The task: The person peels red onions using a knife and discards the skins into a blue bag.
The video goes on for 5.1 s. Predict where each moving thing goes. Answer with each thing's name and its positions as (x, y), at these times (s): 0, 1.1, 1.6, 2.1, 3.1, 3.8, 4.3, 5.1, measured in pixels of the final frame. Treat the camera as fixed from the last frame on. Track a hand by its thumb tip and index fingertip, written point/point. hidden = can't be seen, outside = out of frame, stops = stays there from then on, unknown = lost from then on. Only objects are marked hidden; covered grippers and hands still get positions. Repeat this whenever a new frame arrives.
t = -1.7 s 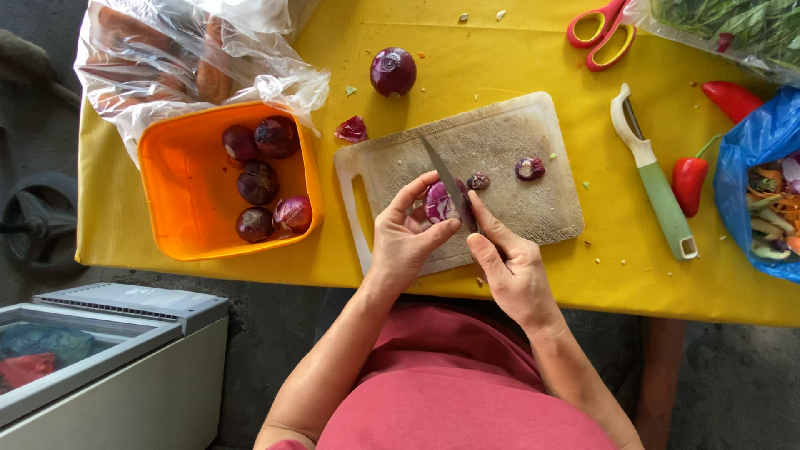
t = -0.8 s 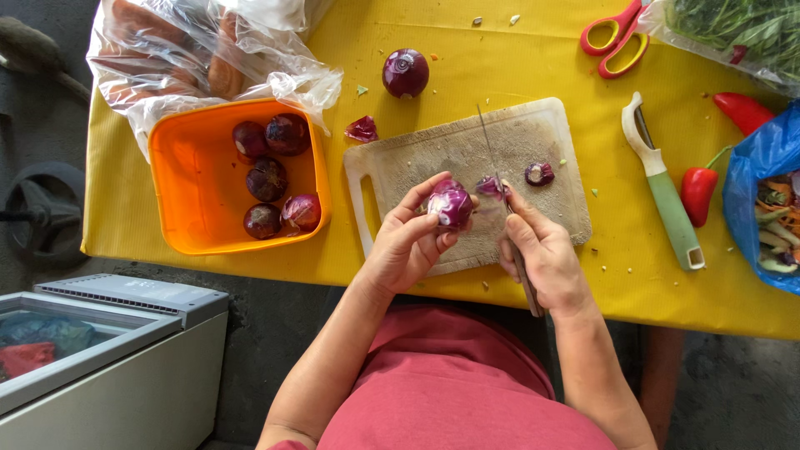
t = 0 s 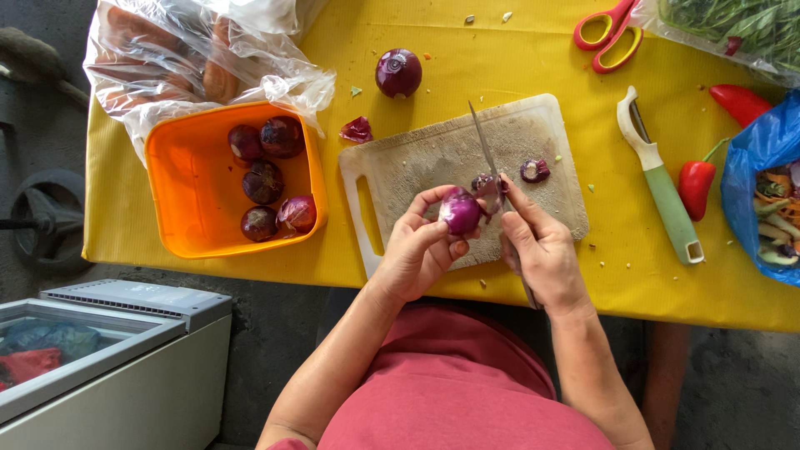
kitchen knife with wooden handle: (502, 206) (489, 237) (493, 225) (477, 236) (545, 204) (549, 208) (585, 221) (653, 229)
small red onion: (459, 212) (449, 210) (453, 209) (458, 215) (452, 204) (354, 84) stops
piece of red onion skin: (356, 130) (356, 130) (356, 130) (356, 130) (356, 130) (376, 120) (458, 153) hidden
left hand: (444, 222)/(448, 185) (446, 217)/(451, 179) (446, 219)/(454, 182) (458, 232)/(458, 192) (444, 221)/(441, 173) (373, 127)/(355, 112) (436, 164)/(447, 145) (532, 211)/(529, 153)
right hand: (505, 217)/(500, 179) (491, 239)/(481, 203) (501, 238)/(495, 192) (474, 259)/(482, 199) (548, 206)/(539, 170) (563, 208)/(529, 190) (611, 215)/(536, 202) (694, 233)/(613, 192)

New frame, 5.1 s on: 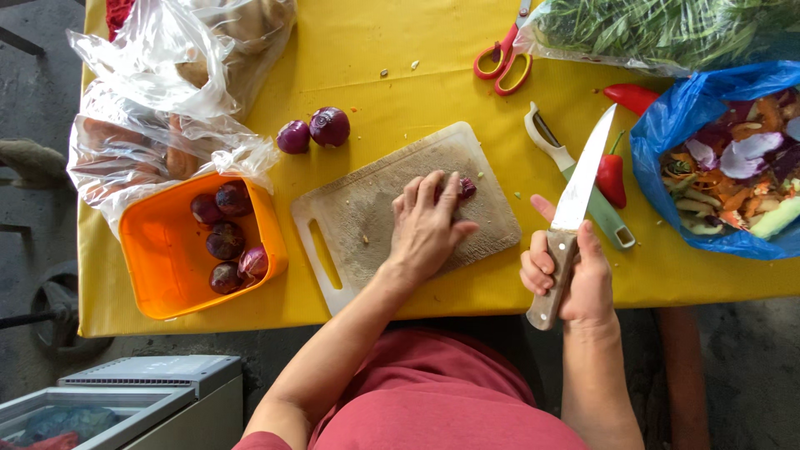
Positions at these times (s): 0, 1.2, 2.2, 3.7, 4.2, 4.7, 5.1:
kitchen knife with wooden handle: (569, 221) outside outside (457, 303) (453, 243) (470, 253) (748, 237)
pinkish red onion: (254, 262) (254, 262) (254, 262) (255, 247) (388, 246) (391, 231) (425, 240)
blue plastic bag of scraps: (725, 162) (779, 175) (779, 202) (653, 208) stops
bunch of onion peels: (452, 190) outside hidden hidden hidden hidden hidden
left hand: (471, 226)/(452, 176) (793, 232)/outside outside (266, 273)/(228, 234) (399, 266)/(380, 230) (400, 248)/(379, 214) (428, 263)/(410, 214)
right hand: (596, 219)/(533, 196) outside outside (457, 332)/(458, 297) (455, 267)/(472, 251) (481, 272)/(484, 253) (673, 252)/(676, 265)

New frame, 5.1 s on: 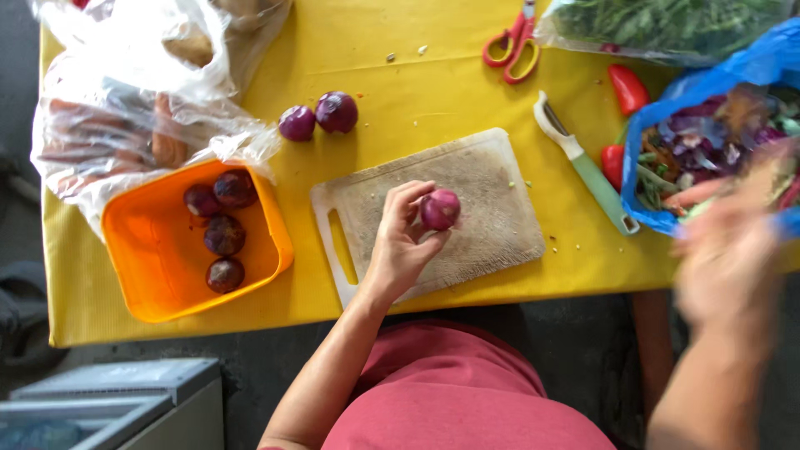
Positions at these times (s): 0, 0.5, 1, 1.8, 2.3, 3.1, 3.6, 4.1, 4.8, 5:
kitchen knife with wooden handle: (756, 188) (443, 248) (442, 245) (467, 228) (474, 250) (449, 249) (441, 241) (445, 245) (455, 262) (457, 235)
pinkish red onion: (439, 209) (419, 210) (417, 222) (420, 236) (414, 219) (420, 226) (412, 224) (416, 226) (423, 231) (423, 224)
left hand: (444, 231)/(428, 181) (419, 230)/(393, 188) (419, 235)/(403, 199) (406, 242)/(406, 206) (392, 222)/(396, 206) (423, 233)/(410, 208) (424, 234)/(401, 208) (429, 232)/(407, 207) (435, 241)/(413, 212) (430, 238)/(411, 205)
right hand: (685, 207)/(687, 219) (452, 269)/(457, 215) (448, 266)/(442, 217) (476, 227)/(459, 217) (470, 255)/(475, 207) (445, 254)/(438, 217) (440, 250)/(430, 217) (437, 248)/(428, 204) (439, 235)/(431, 212) (460, 230)/(446, 214)

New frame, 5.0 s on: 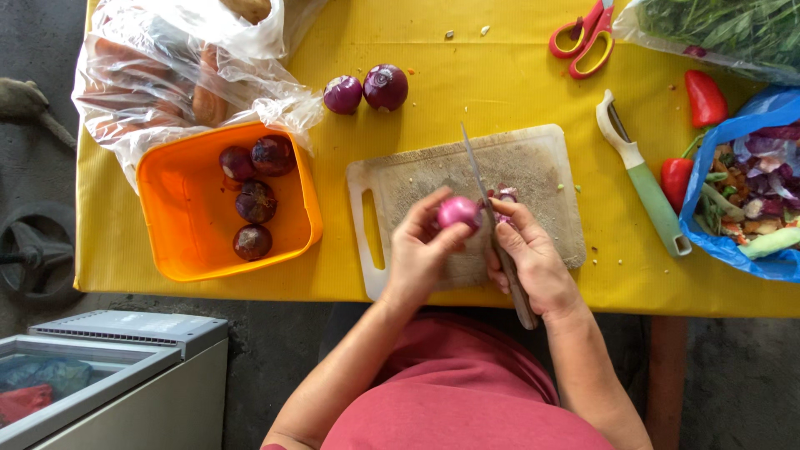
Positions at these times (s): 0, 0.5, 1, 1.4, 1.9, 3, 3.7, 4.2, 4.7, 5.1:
kitchen knife with wooden handle: (495, 231) (504, 228) (494, 243) (466, 243) (465, 245) (477, 238) (467, 239) (464, 239) (497, 234) (501, 229)
pinkish red onion: (459, 215) (447, 208) (440, 212) (447, 209) (449, 212) (447, 216) (453, 214) (442, 216) stops
left hand: (467, 231)/(451, 193) (430, 203)/(443, 182) (404, 198)/(434, 188) (426, 207)/(443, 182) (445, 231)/(440, 196) (457, 238)/(438, 194) (450, 229)/(440, 196) (452, 226)/(428, 203) (442, 228)/(439, 199) (433, 225)/(444, 195)
right hand: (500, 227)/(486, 208) (509, 229)/(502, 191) (495, 258)/(502, 203) (464, 262)/(482, 196) (459, 262)/(474, 196) (478, 255)/(473, 210) (473, 268)/(482, 209) (461, 260)/(468, 210) (491, 243)/(489, 201) (495, 237)/(493, 194)

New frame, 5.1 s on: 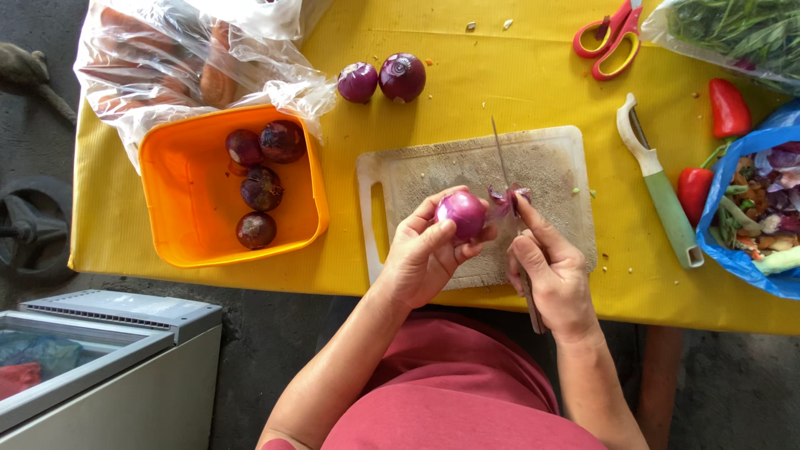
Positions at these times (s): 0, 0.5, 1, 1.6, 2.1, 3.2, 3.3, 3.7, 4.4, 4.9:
kitchen knife with wooden handle: (519, 228) (486, 239) (491, 239) (521, 229) (490, 231) (514, 247) (519, 231) (537, 223) (591, 255) outside
pinkish red onion: (461, 215) (466, 216) (470, 216) (470, 214) (462, 214) (465, 212) (468, 212) (462, 203) (559, 206) (786, 219)
left hand: (450, 220)/(461, 190) (475, 237)/(464, 187) (480, 239)/(468, 183) (480, 235)/(468, 187) (477, 233)/(458, 193) (473, 225)/(455, 195) (467, 220)/(458, 193) (444, 203)/(462, 183) (559, 213)/(552, 185) (766, 213)/(791, 207)
right hand: (513, 236)/(512, 192) (490, 269)/(493, 211) (501, 261)/(499, 205) (521, 244)/(515, 198) (490, 256)/(489, 207) (507, 250)/(503, 209) (522, 243)/(514, 205) (538, 237)/(531, 198) (592, 257)/(604, 211) outside

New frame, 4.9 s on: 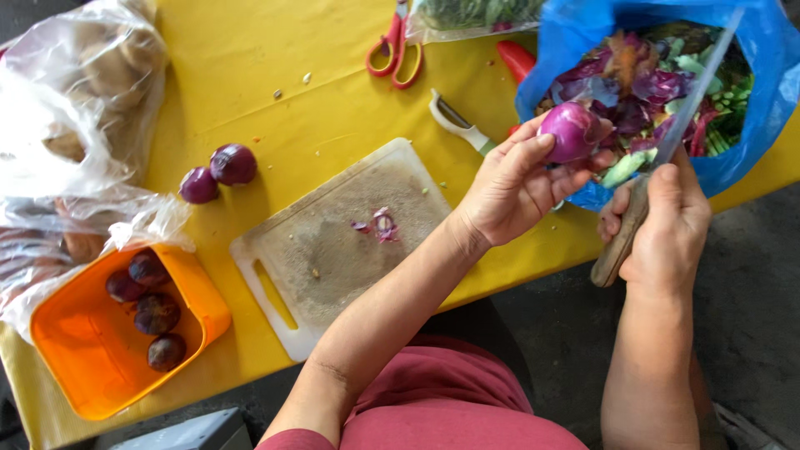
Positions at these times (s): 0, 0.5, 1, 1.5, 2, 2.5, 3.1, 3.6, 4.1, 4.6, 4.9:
kitchen knife with wooden handle: (666, 150) (649, 148) (587, 162) (592, 159) (588, 164) (635, 152) (583, 168) (589, 157) (623, 145) (565, 169) (575, 159)
pinkish red onion: (569, 131) (568, 135) (564, 133) (568, 137) (569, 138) (554, 144) (566, 138) (562, 137) (563, 139) (564, 143) (561, 146)
left hand: (546, 136)/(572, 117) (556, 134)/(569, 118) (557, 141)/(561, 107) (579, 161)/(563, 110) (578, 160)/(564, 110) (551, 156)/(548, 121) (568, 150)/(553, 119) (565, 149)/(549, 120) (541, 140)/(559, 126) (542, 143)/(547, 134) (549, 143)/(546, 136)
right hand: (662, 164)/(643, 142) (660, 142)/(649, 154) (591, 185)/(623, 129) (589, 187)/(605, 135) (584, 194)/(604, 138) (627, 169)/(632, 128) (579, 192)/(601, 135) (588, 180)/(592, 135) (616, 157)/(623, 122) (556, 195)/(596, 134) (570, 185)/(588, 140)

